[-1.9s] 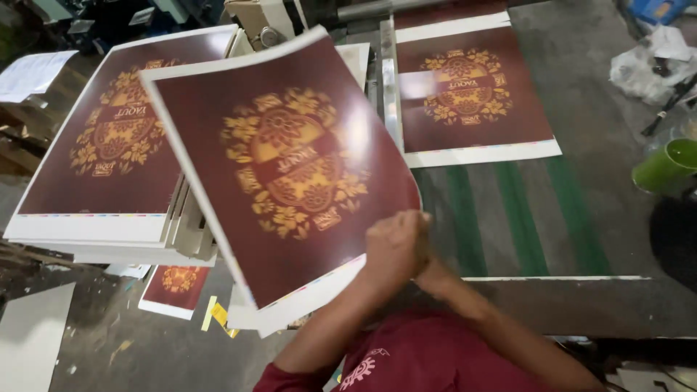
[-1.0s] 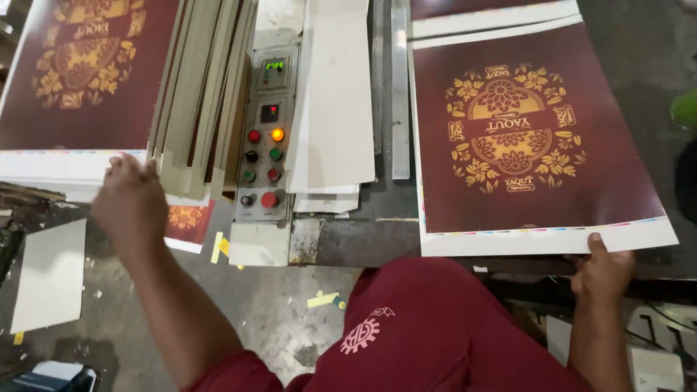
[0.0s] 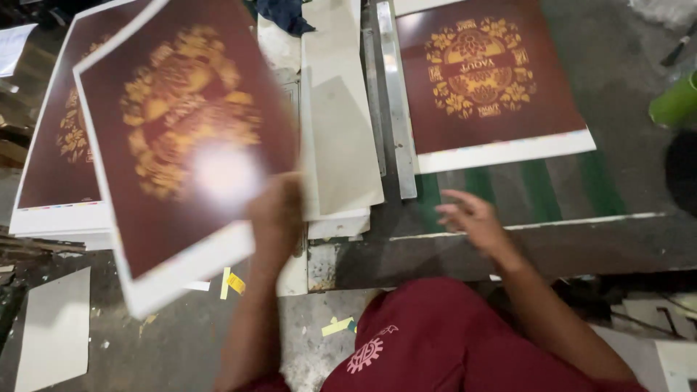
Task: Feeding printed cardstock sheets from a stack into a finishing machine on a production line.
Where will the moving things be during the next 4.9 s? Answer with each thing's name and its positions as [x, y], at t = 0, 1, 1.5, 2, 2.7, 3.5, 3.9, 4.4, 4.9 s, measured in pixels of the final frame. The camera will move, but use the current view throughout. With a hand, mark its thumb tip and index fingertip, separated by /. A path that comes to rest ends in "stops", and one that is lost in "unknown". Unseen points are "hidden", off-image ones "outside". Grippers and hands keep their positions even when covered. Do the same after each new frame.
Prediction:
maroon and gold printed sheet: [191, 109] [558, 143] [675, 72] outside outside outside stops
maroon and gold printed sheet: [72, 122] [72, 122] [72, 122] [72, 122] [72, 122] [96, 83] [187, 48] [386, 72] [503, 74]
maroon and gold printed sheet: hidden hidden hidden hidden hidden hidden [59, 18] [59, 18] [101, 70]
left hand: [291, 189]/[295, 189] outside unknown
right hand: [452, 206]/[448, 192] [539, 255]/[533, 251] [588, 261]/[581, 261] [600, 232]/[594, 230] [553, 132]/[555, 125] [531, 121]/[537, 115] [414, 191]/[404, 171] [491, 182]/[489, 172] [562, 184]/[565, 174]

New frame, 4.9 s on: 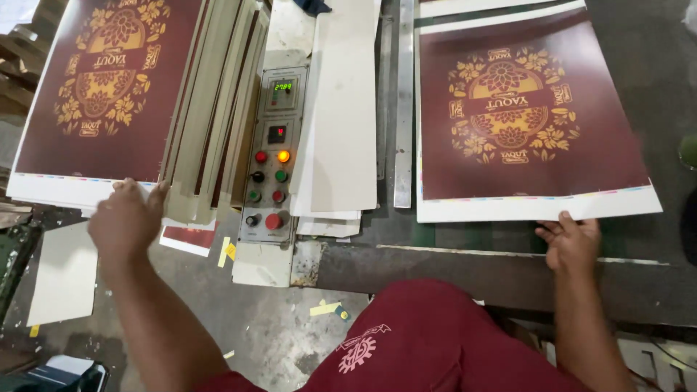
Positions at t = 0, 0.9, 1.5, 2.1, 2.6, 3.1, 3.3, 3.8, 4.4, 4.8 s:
maroon and gold printed sheet: [512, 106] [483, 42] [483, 42] hidden hidden hidden hidden hidden hidden hidden
maroon and gold printed sheet: [112, 62] [145, 113] [334, 135] [529, 128] [545, 105] [546, 50] [546, 50] [546, 50] hidden hidden
maroon and gold printed sheet: hidden [42, 129] [42, 129] [126, 51] [125, 57] [203, 112] [266, 111] [374, 118] [525, 133] [519, 134]
maroon and gold printed sheet: hidden hidden hidden hidden [100, 93] [100, 93] [100, 93] [100, 93] [134, 54] [128, 56]
left hand: [165, 186]/[133, 190] [246, 172]/[248, 171] [313, 173]/[309, 158] [166, 175]/[138, 173] [95, 165]/[93, 181] [277, 174]/[276, 184] [382, 175]/[379, 184] [387, 185]/[375, 165] [182, 178]/[148, 183] [117, 171]/[110, 183]
right hand: [563, 210]/[568, 200] [458, 195]/[454, 183] [470, 208]/[466, 198] [591, 253]/[596, 245] [572, 215]/[577, 203] [518, 202]/[523, 191] [439, 226]/[436, 203] [476, 222]/[472, 217] [589, 253]/[596, 244] [579, 251]/[584, 241]

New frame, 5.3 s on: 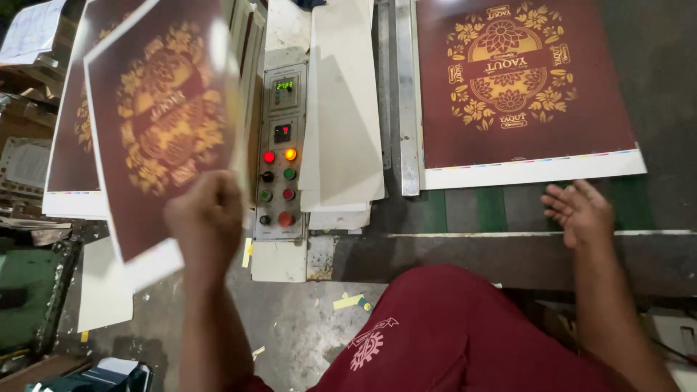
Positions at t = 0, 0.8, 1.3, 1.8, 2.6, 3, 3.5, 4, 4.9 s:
maroon and gold printed sheet: [174, 109] [348, 121] [476, 108] [536, 121] [502, 53] [502, 53] [502, 53] [502, 53] hidden
maroon and gold printed sheet: [78, 120] [78, 120] [78, 120] [152, 64] [152, 105] [267, 121] [376, 119] [485, 107] [527, 98]
maroon and gold printed sheet: hidden hidden hidden hidden [83, 111] [83, 111] [83, 111] [83, 111] [143, 75]
left hand: [230, 174]/[231, 186] [419, 183]/[408, 161] [172, 185]/[143, 188] [161, 196]/[144, 193] [232, 169]/[234, 181] [413, 176]/[409, 172] [371, 170]/[361, 154] [170, 194]/[137, 204] [101, 192]/[104, 206]
right hand: [564, 188]/[570, 179] [473, 208]/[469, 201] [572, 211]/[578, 197] [621, 244]/[630, 234] [562, 181]/[566, 174] [449, 222]/[444, 199] [491, 211]/[487, 202] [582, 217]/[586, 209] [578, 211]/[579, 202]

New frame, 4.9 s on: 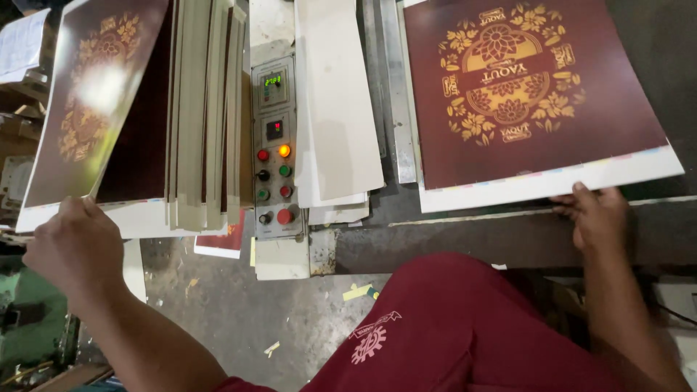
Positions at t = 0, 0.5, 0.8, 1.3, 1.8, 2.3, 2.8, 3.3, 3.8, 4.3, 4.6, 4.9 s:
maroon and gold printed sheet: [510, 74] [461, 16] [461, 16] [461, 16] [461, 16] hidden hidden hidden hidden hidden hidden hidden
maroon and gold printed sheet: [96, 87] [107, 136] [243, 127] [377, 95] [478, 88] [521, 97] [496, 63] outside stops
maroon and gold printed sheet: [142, 131] [142, 131] [142, 131] [142, 131] [142, 131] [95, 90] [124, 113] [174, 131] [342, 85] [436, 100] [507, 86] [509, 93]
maroon and gold printed sheet: hidden hidden hidden hidden hidden hidden [33, 139] [33, 139] [33, 139] [33, 139] [33, 139] [35, 119]
left hand: [85, 210]/[91, 224] [281, 193]/[279, 191] [419, 169]/[404, 182] [345, 167]/[336, 152] [162, 202]/[120, 207] [146, 208]/[129, 208] [170, 174]/[180, 201] [320, 182]/[318, 179] [480, 192]/[463, 170] [218, 188]/[194, 185] [157, 202]/[116, 215] [157, 212]/[129, 209]
right hand: [577, 184]/[577, 175] [537, 168]/[538, 158] [438, 215]/[431, 193] [497, 192]/[494, 184] [586, 190]/[591, 180] [621, 214]/[627, 206] [573, 164]/[576, 155] [516, 162]/[515, 150] [454, 194]/[454, 191] [539, 186]/[537, 175] [593, 199]/[596, 189] [605, 205]/[611, 193]

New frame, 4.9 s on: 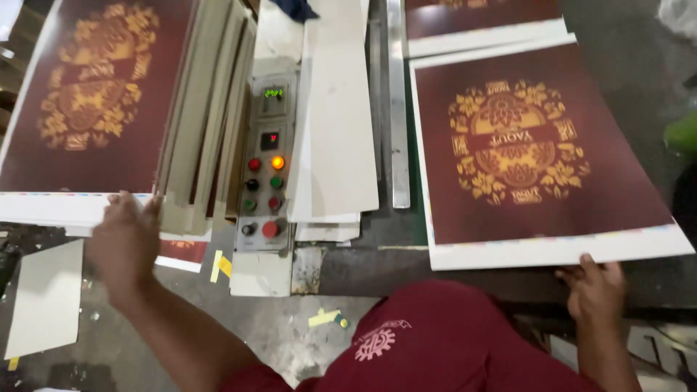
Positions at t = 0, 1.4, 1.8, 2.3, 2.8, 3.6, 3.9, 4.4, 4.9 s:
maroon and gold printed sheet: [515, 142] [472, 66] [472, 66] [472, 66] hidden hidden hidden hidden hidden
maroon and gold printed sheet: [96, 74] [289, 130] [413, 122] [488, 148] [518, 149] [505, 72] stops
maroon and gold printed sheet: hidden [75, 94] [75, 94] [75, 94] [126, 77] [223, 132] [329, 119] [444, 147] [521, 158]
maroon and gold printed sheet: hidden hidden hidden hidden hidden [102, 112] [102, 112] [102, 112] [123, 76]
left hand: [157, 201]/[124, 193] [451, 199]/[436, 201] [275, 180]/[273, 168] [155, 208]/[115, 203] [146, 207]/[133, 200] [306, 213]/[307, 205] [464, 220]/[452, 216] [190, 188]/[184, 180] [142, 205]/[121, 204]
right hand: [582, 255]/[588, 245] [426, 234]/[416, 224] [508, 229]/[509, 221] [579, 256]/[588, 242] [584, 262]/[590, 253] [497, 219]/[497, 205] [428, 248]/[426, 230] [537, 242]/[538, 235] [603, 274]/[609, 262]

